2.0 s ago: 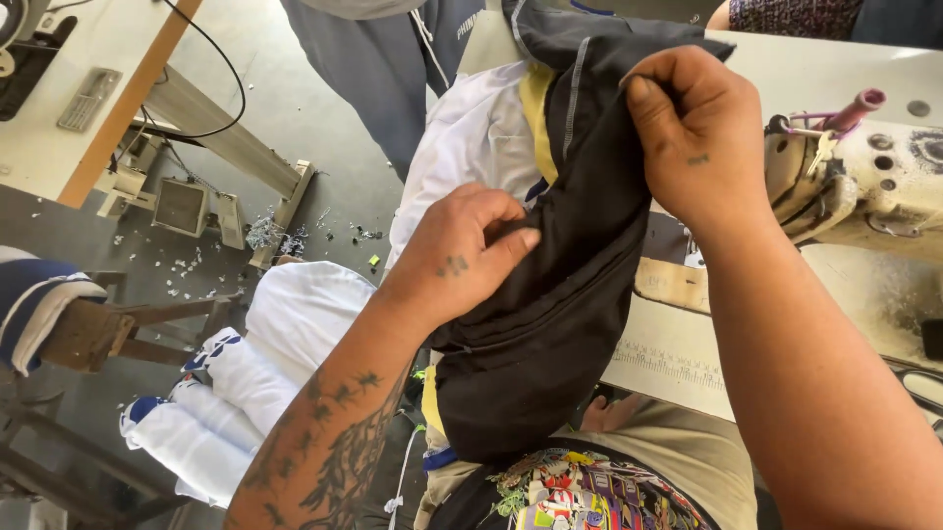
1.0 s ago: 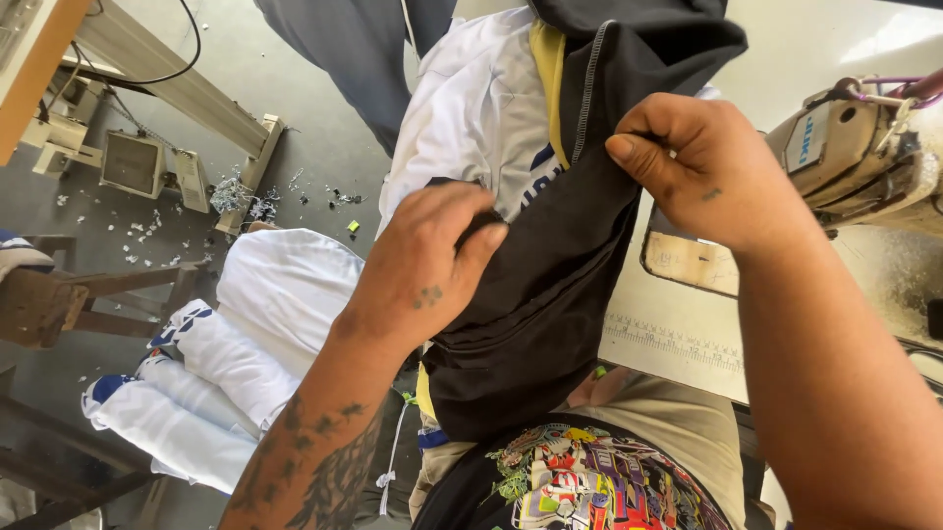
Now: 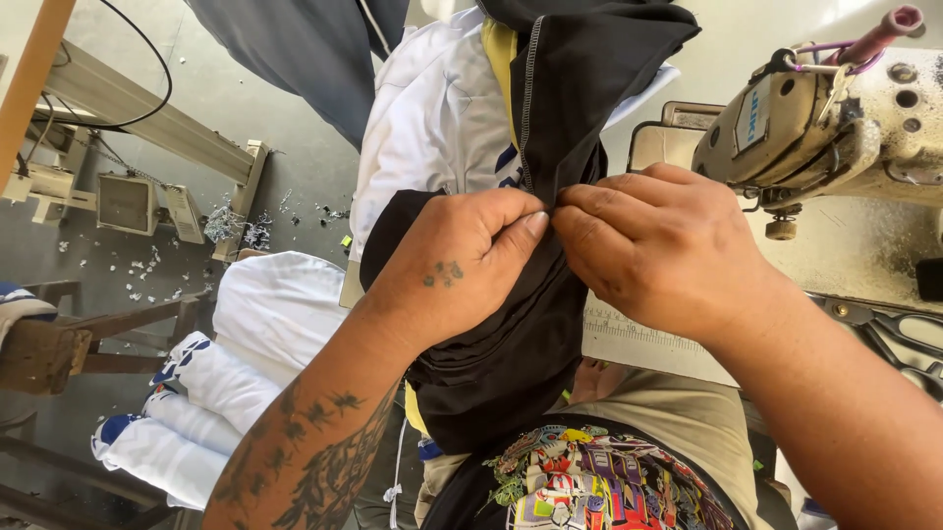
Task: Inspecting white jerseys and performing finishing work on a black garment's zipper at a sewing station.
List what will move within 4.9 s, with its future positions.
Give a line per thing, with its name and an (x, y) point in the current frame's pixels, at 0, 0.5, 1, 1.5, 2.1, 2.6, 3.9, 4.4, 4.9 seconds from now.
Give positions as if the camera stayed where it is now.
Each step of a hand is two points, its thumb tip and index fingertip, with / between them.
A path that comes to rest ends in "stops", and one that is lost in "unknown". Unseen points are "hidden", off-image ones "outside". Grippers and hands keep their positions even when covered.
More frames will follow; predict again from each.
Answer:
black zippered garment: (538, 250) (537, 247) (536, 256) (519, 266) (566, 173) (522, 254) (539, 244) (519, 247) (512, 256)
left hand: (542, 218)/(524, 245) (519, 187)/(520, 228) (538, 194)/(488, 239) (536, 188)/(487, 231) (520, 268)/(507, 262) (486, 269)/(470, 264) (554, 321)/(528, 366) (565, 336)/(537, 376) (533, 368)/(537, 340)
right hand: (559, 227)/(560, 217) (580, 248)/(577, 244) (555, 259)/(527, 241) (556, 305)/(557, 305) (561, 292)/(543, 240) (553, 257)/(562, 244) (553, 317)/(558, 307) (549, 329)/(529, 351) (556, 331)/(586, 295)

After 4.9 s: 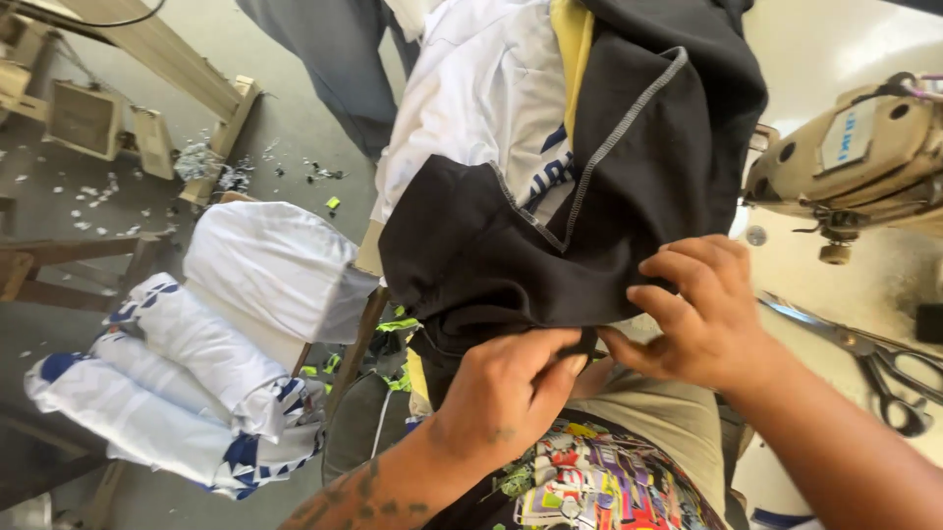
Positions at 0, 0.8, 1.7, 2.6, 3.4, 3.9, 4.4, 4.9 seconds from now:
black zippered garment: (567, 243) (518, 200) (581, 187) (570, 187) (584, 165) (591, 159) (602, 150) (602, 148)
black-handled scissors: (852, 342) (852, 342) (852, 342) (788, 312) (723, 249) (726, 242) (723, 237) (721, 233)
left hand: (578, 360)/(581, 332) (340, 167)/(346, 191) (555, 246)/(538, 260) (567, 210)/(561, 226) (581, 208)/(587, 219) (588, 207)/(600, 210) (597, 195)/(588, 221) (592, 196)/(588, 222)
right hand: (597, 326)/(640, 293) (726, 87)/(725, 83) (706, 119)/(683, 113) (765, 313)/(776, 302) (612, 240)/(621, 242) (611, 240)/(619, 241) stops

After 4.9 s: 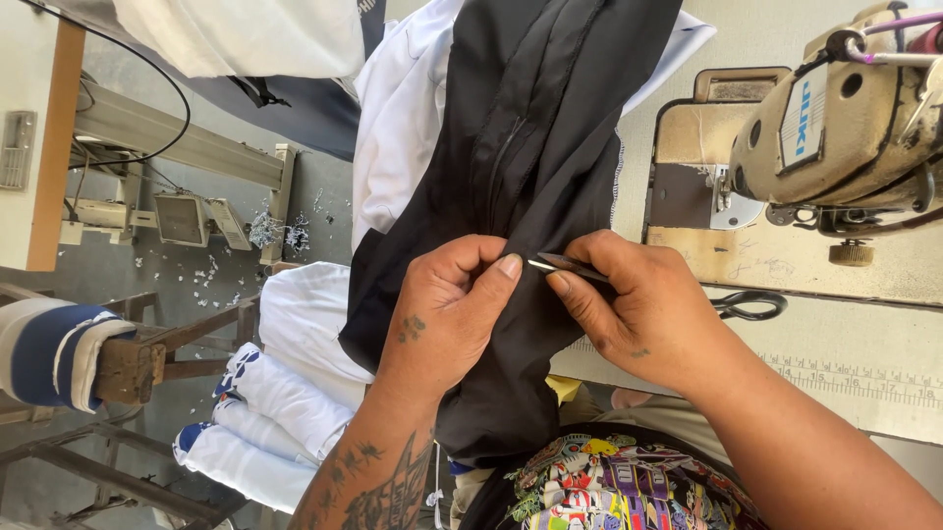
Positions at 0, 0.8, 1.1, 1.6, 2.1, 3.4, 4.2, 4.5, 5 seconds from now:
black zippered garment: (513, 203) (510, 207) (507, 206) (507, 211) (502, 215) (516, 220) (482, 233) (485, 237) (468, 236)
black-handled scissors: (656, 284) (634, 290) (633, 302) (857, 330) (877, 329) stops
left hand: (513, 260)/(519, 286) (516, 266)/(509, 294) (510, 263)/(521, 283) (520, 261)/(517, 291) (537, 269)/(535, 299) (543, 275)/(559, 289) (485, 280)/(501, 296) (498, 282)/(513, 295) (477, 302)/(488, 303)
right hand: (559, 281)/(578, 284) (558, 285)/(581, 298) (571, 295)/(573, 306) (754, 306)/(738, 278) (573, 300)/(570, 261) (595, 257)/(596, 285) (534, 288)/(541, 311) (558, 291)/(555, 308) (566, 225)/(550, 226)

